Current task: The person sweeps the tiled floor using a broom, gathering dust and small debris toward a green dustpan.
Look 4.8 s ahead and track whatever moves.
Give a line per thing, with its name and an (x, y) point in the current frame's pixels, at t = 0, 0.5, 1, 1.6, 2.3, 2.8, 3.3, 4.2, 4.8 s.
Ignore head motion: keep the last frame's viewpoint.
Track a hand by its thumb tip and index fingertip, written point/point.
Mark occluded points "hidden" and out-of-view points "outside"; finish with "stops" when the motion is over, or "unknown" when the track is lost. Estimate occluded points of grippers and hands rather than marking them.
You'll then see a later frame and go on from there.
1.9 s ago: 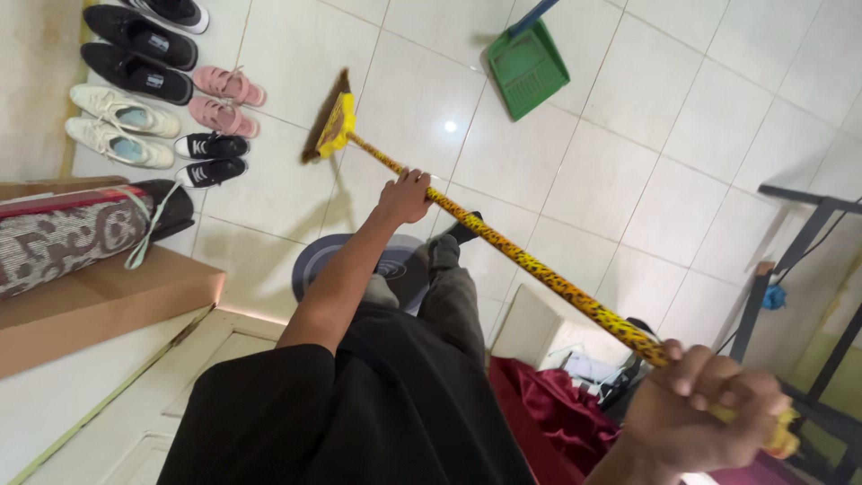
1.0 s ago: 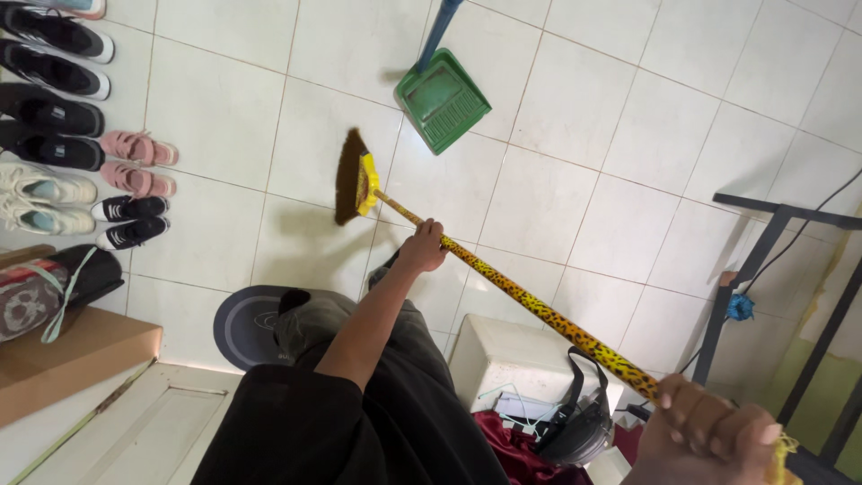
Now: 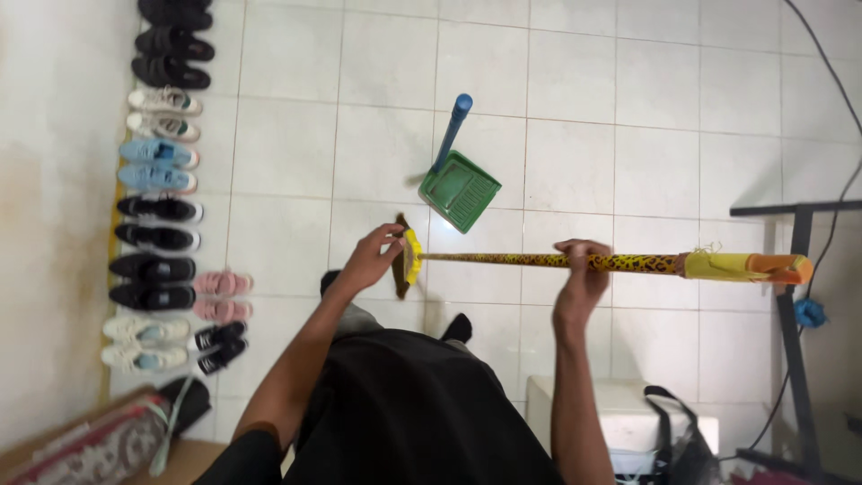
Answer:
yellow broom with leopard-print handle: (528, 260) (429, 254) (417, 285) (401, 297) (352, 282) (289, 187) (206, 105) (250, 132) (329, 173)
left hand: (403, 244)/(400, 230) (334, 197)/(346, 187) (310, 206)/(325, 194) (281, 249)/(299, 228) (252, 223)/(283, 198) outside outside outside (313, 52)/(274, 39)
right hand: (579, 245)/(575, 247) (431, 244)/(440, 232) (402, 268)/(415, 256) (376, 284)/(384, 273) (328, 269)/(344, 260) (261, 201)/(287, 187) (270, 174)/(291, 162) (282, 195)/(290, 201) (336, 216)/(338, 226)

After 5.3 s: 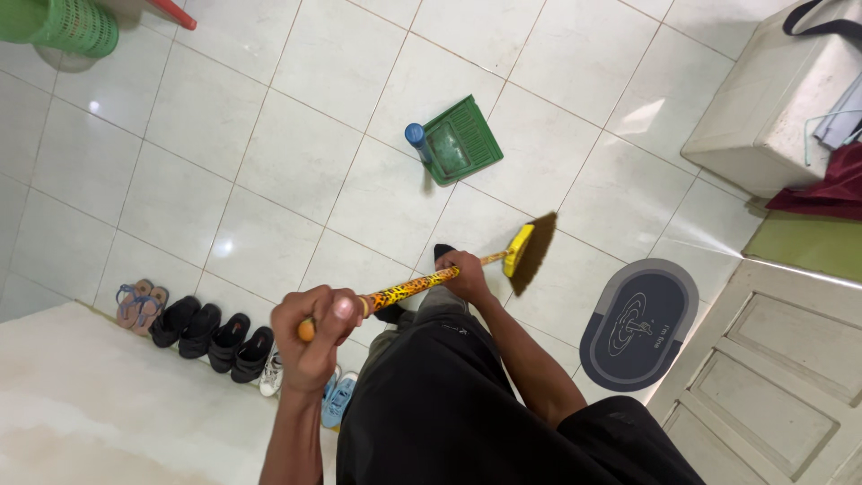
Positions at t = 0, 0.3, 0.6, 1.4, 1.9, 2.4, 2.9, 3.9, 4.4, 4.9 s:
yellow broom with leopard-print handle: (431, 280) (418, 273) (396, 299) (340, 329) (296, 355) (307, 461) (393, 428) (279, 349) (166, 356) (185, 388)
left hand: (344, 297)/(314, 337) (339, 331)/(298, 367) (250, 434)/(221, 446) (200, 385)/(183, 403) outside outside outside (111, 460)/(97, 484) outside outside
right hand: (440, 271)/(447, 271) (420, 254)/(430, 254) (396, 265)/(423, 272) (375, 294)/(389, 293) (332, 293)/(351, 298) (341, 380)/(365, 393) (420, 369)/(438, 374) (320, 302)/(331, 302) (232, 299)/(246, 305) (254, 325)/(278, 342)

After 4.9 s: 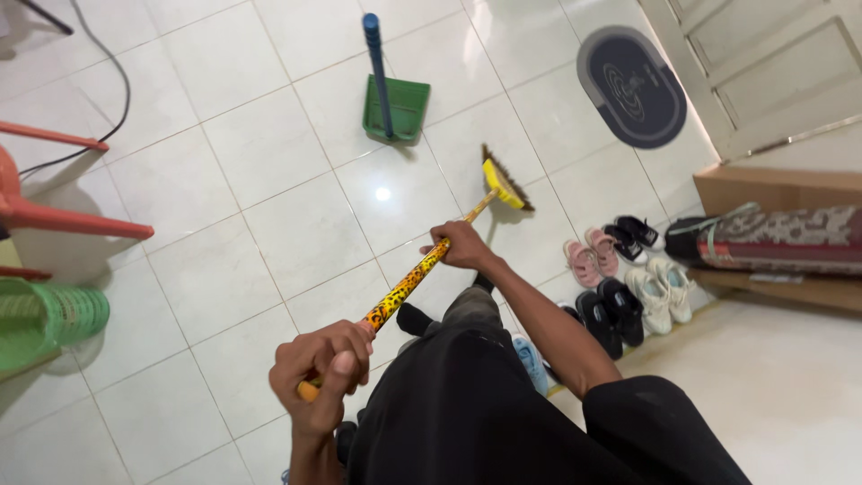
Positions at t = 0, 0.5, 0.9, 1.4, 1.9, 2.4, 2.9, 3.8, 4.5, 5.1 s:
yellow broom with leopard-print handle: (431, 260) (510, 216) (568, 175) (593, 172) (509, 212) (434, 249) (473, 245) (485, 254) (348, 287) (376, 277)
left hand: (343, 348)/(327, 387) (456, 259)/(437, 289) (548, 175)/(530, 205) (596, 165)/(587, 195) (484, 213)/(466, 246) (374, 262)/(355, 300) (389, 260)/(360, 289) (444, 254)/(439, 286) (233, 289)/(225, 332) (213, 272)/(216, 303)
right hand: (418, 253)/(446, 248) (490, 219)/(516, 216) (542, 189)/(563, 189) (555, 184)/(569, 189) (488, 216)/(501, 223) (430, 243)/(445, 249) (462, 240)/(482, 252) (472, 254)/(486, 263) (365, 276)/(383, 289) (405, 283)/(412, 280)

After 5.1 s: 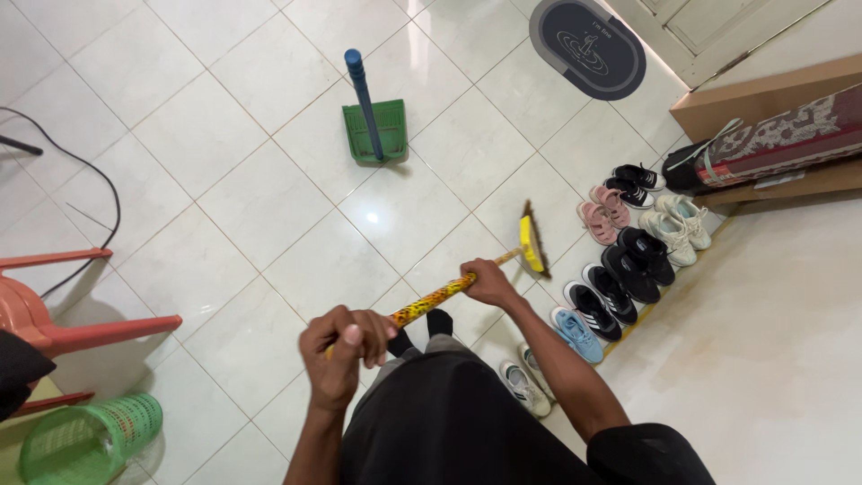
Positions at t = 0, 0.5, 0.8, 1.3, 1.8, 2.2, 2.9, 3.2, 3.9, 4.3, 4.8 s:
yellow broom with leopard-print handle: (453, 287) (500, 280) (492, 281) (417, 311) (333, 347) (351, 340) (450, 306) (458, 306) (361, 320) (362, 326) (456, 341)
left hand: (351, 322)/(355, 351) (446, 282)/(445, 323) (439, 289)/(438, 332) (329, 338)/(323, 384) (186, 409)/(180, 449) (166, 407)/(163, 433) (377, 296)/(361, 337) (392, 303)/(374, 345) (247, 320)/(226, 359) (209, 347)/(182, 378) (388, 399)/(367, 414)
right hand: (462, 286)/(467, 281) (489, 280)/(502, 280) (478, 283)/(491, 285) (414, 301)/(430, 305) (349, 324)/(370, 329) (375, 317)/(395, 324) (445, 297)/(457, 307) (451, 294)/(460, 305) (382, 301)/(389, 312) (390, 305)/(397, 315) (451, 321)/(460, 330)

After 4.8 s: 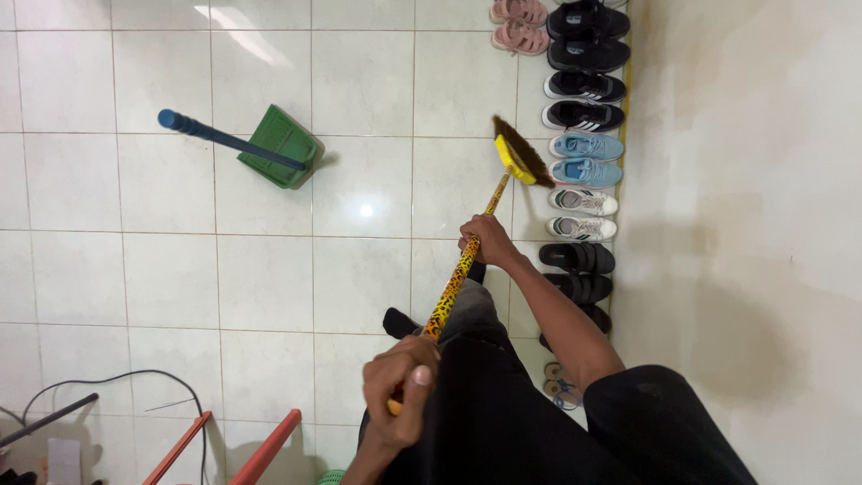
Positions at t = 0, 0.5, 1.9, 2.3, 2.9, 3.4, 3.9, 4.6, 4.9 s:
yellow broom with leopard-print handle: (466, 259) (468, 235) (405, 264) (442, 248) (426, 256) (329, 303) (309, 312) (397, 201) (395, 216)
left hand: (424, 366)/(420, 390) (424, 309)/(425, 347) (246, 309)/(260, 343) (357, 270)/(348, 314) (326, 285)/(320, 328) (173, 359)/(191, 400) (116, 390)/(130, 424) (301, 271)/(301, 303) (303, 296)/(312, 328)
right hand: (463, 241)/(476, 241) (457, 227)/(470, 228) (412, 251)/(435, 256) (435, 248)/(457, 247) (422, 253)/(443, 253) (355, 283)/(371, 281) (366, 288)/(371, 283) (424, 197)/(434, 188) (415, 214)/(426, 208)

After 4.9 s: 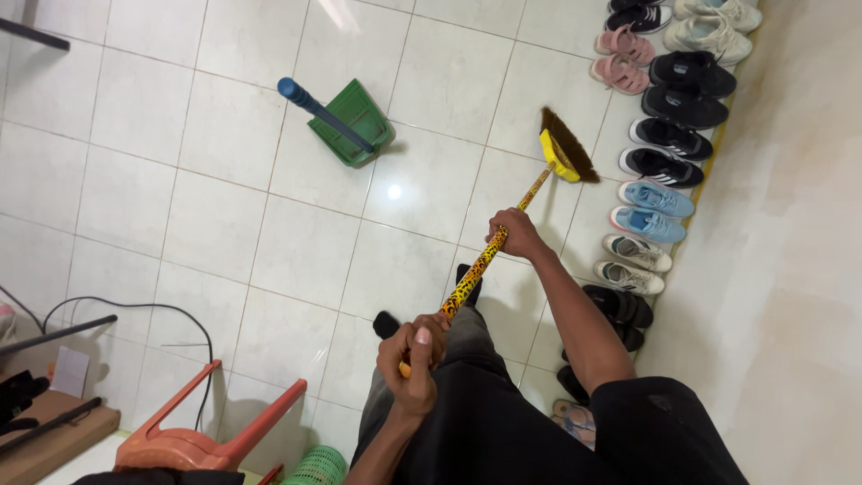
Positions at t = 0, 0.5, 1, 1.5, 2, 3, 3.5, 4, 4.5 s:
yellow broom with leopard-print handle: (490, 249) (434, 316) (366, 369) (365, 332) (438, 205) (399, 311) (375, 386) (356, 355) (367, 217)
left hand: (422, 329)/(422, 362) (345, 421)/(348, 451) outside (220, 449)/(224, 477) (360, 286)/(360, 312) (293, 422)/(335, 446) outside outside (275, 322)/(307, 338)
right hand: (488, 239)/(502, 237) (446, 284)/(456, 283) (396, 330)/(402, 327) (411, 300)/(414, 295) (464, 196)/(472, 188) (431, 267)/(434, 266) (408, 326)/(414, 324) (409, 302)/(408, 294) (413, 187)/(409, 181)

